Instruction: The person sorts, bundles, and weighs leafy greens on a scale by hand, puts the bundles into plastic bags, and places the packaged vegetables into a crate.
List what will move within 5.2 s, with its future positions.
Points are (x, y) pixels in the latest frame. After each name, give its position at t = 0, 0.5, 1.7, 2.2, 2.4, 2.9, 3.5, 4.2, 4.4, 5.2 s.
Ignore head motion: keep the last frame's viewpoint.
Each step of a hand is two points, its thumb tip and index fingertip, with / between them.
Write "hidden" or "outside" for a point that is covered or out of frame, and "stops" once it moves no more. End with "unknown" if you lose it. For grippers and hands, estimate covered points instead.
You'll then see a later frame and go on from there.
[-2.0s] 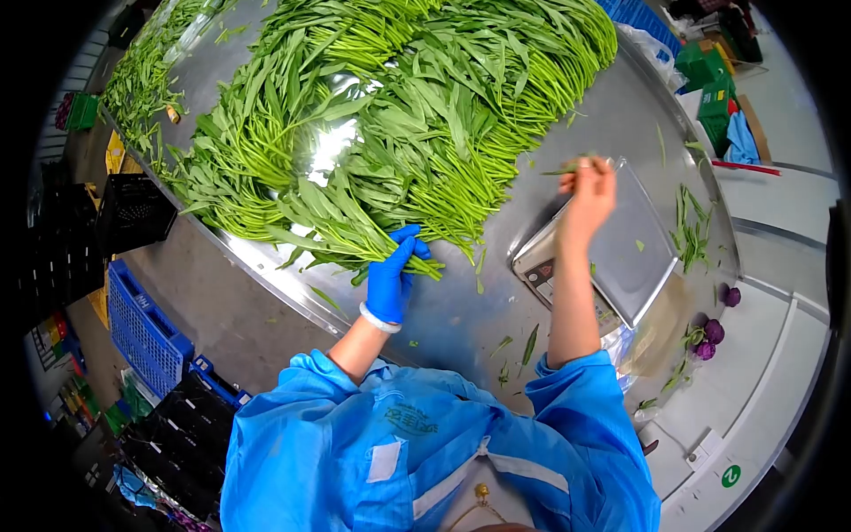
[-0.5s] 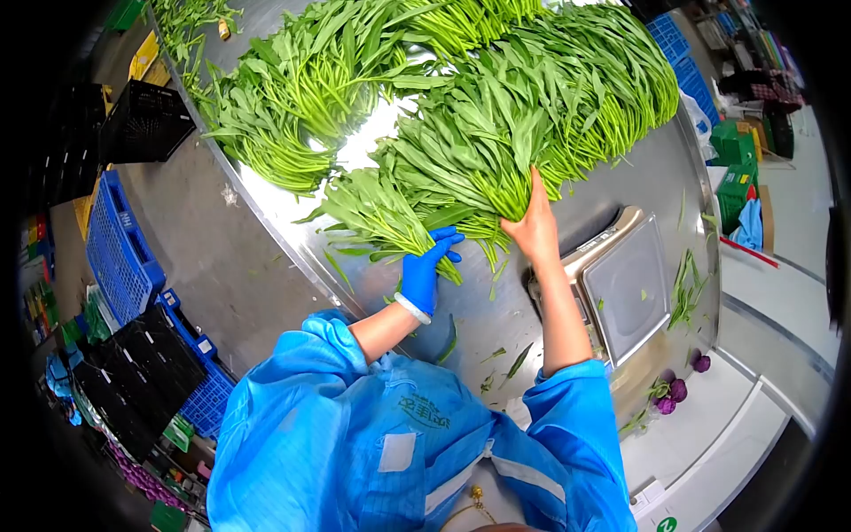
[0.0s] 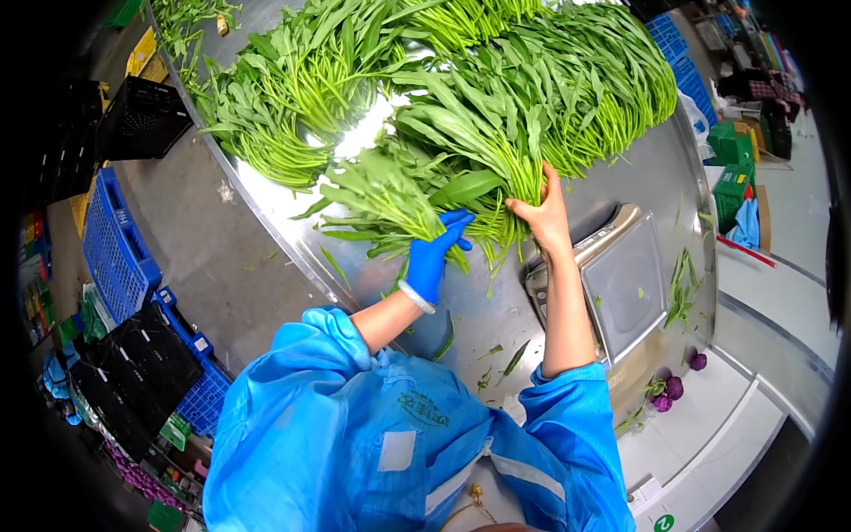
large bunch of water spinach: (392, 199) (465, 158) (456, 211) (455, 207) (457, 210) (460, 223) (475, 239) (478, 262) (477, 264) (480, 275)
left hand: (458, 228)/(463, 212) (479, 216)/(481, 201) (450, 251)/(461, 239) (479, 275)/(482, 251) (484, 285)/(489, 263) (484, 317)/(493, 285) (474, 319)/(483, 291) (481, 298)/(485, 268) (482, 298)/(486, 268) (481, 285)/(487, 255)
right hand: (508, 202)/(540, 162) (498, 215)/(538, 169) (495, 265)/(495, 242) (463, 276)/(494, 236) (466, 290)/(500, 249) (458, 345)/(503, 280) (404, 420)/(376, 405) (467, 436)/(487, 460) (466, 454)/(469, 465) (498, 425)/(508, 424)

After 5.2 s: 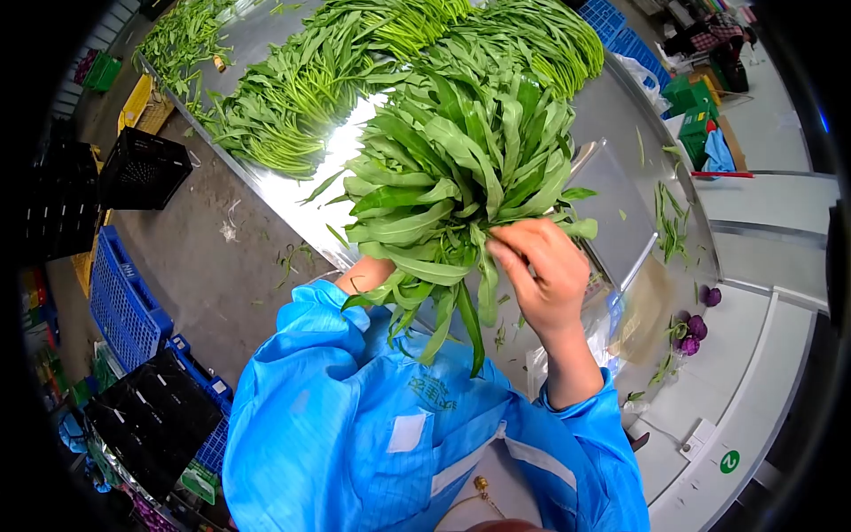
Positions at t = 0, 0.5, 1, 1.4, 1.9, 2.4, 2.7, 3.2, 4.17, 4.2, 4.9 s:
large bunch of water spinach: (459, 186) (498, 213) (501, 213) (674, 194) (634, 208) (626, 208) stops
clear printed plastic bag: (629, 317) (629, 317) (629, 317) (629, 317) (629, 317) (629, 317) (622, 335) (615, 334) (604, 272) stops
left hand: (463, 198)/(462, 174) (496, 228)/(495, 204) (537, 273)/(536, 244) (660, 250)/(663, 237) (639, 228)/(633, 219) (607, 218)/(598, 201) (534, 286)/(537, 278) (462, 244)/(469, 241) (450, 208)/(457, 200) (449, 206)/(456, 198) (451, 188)/(458, 181)
right hand: (496, 252)/(500, 233) (566, 302)/(572, 290) (560, 319)/(563, 294) (665, 241)/(659, 230) (631, 236)/(632, 232) (642, 278)/(645, 275) (614, 329)/(632, 326) (604, 342)/(612, 333) (455, 173)/(462, 159) (454, 173)/(463, 160) (458, 165)/(462, 163)

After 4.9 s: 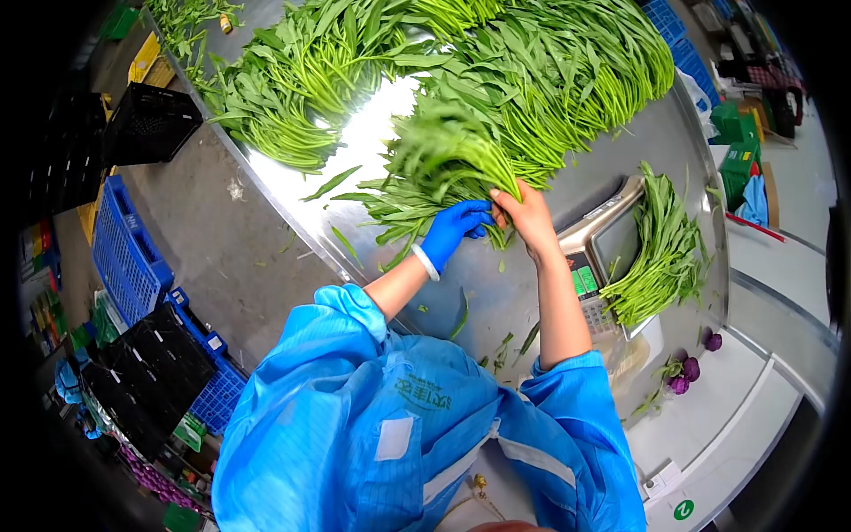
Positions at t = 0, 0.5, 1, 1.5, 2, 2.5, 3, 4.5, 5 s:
handful of water spinach: (463, 157) (690, 168) (675, 262) hidden hidden hidden hidden hidden hidden
loose green leaf: hidden hidden hidden hidden (503, 174) (456, 325) (463, 321) stops
left hand: (479, 216)/(488, 207) (493, 202)/(498, 185) (461, 236)/(472, 232) (435, 187)/(440, 166) (476, 177)/(492, 154) (467, 169)/(485, 152) (453, 214)/(466, 201) (474, 193)/(490, 168) (482, 207)/(495, 180)
right hand: (493, 196)/(498, 192) (651, 232)/(650, 225) (650, 295)/(662, 299) (486, 205)/(490, 197) (511, 196)/(510, 190) (494, 312)/(488, 298) (492, 199)/(490, 188) (467, 231)/(473, 222) (512, 265)/(518, 255)

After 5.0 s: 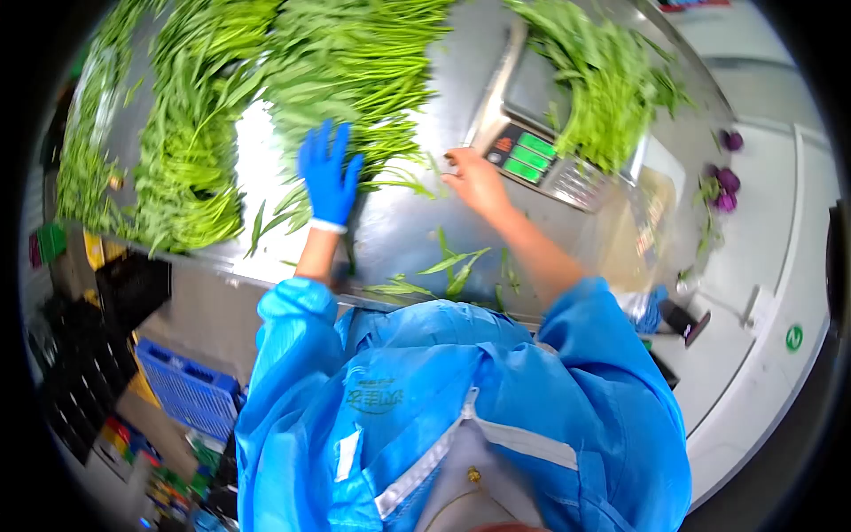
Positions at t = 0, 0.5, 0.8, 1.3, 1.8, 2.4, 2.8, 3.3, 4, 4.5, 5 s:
small bunch of water spinach: hidden hidden hidden (332, 194) (321, 194) (310, 199) (318, 194) stops
thin bunch of water spinach: hidden hidden hidden hidden (355, 132) (346, 137) (381, 124) (448, 175) (615, 253) (626, 232) (653, 93)
clear printed plastic bag: (641, 219) (642, 241) (644, 220) stops
long dark green leaf: hidden hidden hidden hidden hidden hidden hidden hidden (542, 309) (567, 326) (518, 260)
left hand: (362, 157)/(351, 127) (492, 289)/(506, 273) (431, 233)/(436, 223) (370, 165)/(370, 161) (363, 184)/(360, 170) (352, 192)/(343, 186) (363, 221)/(359, 220) (438, 223)/(440, 219) (588, 296)/(586, 290) (606, 314)/(611, 310) (518, 271)/(514, 262)
right hand: (443, 185)/(444, 172) (585, 262)/(605, 249) (571, 260)/(582, 241) (394, 140)/(394, 117) (387, 152)/(388, 147) (393, 149)/(397, 137) (409, 178)/(409, 187) (463, 228)/(459, 231) (612, 294)/(601, 295) (628, 266)/(615, 271) (653, 125)/(643, 128)

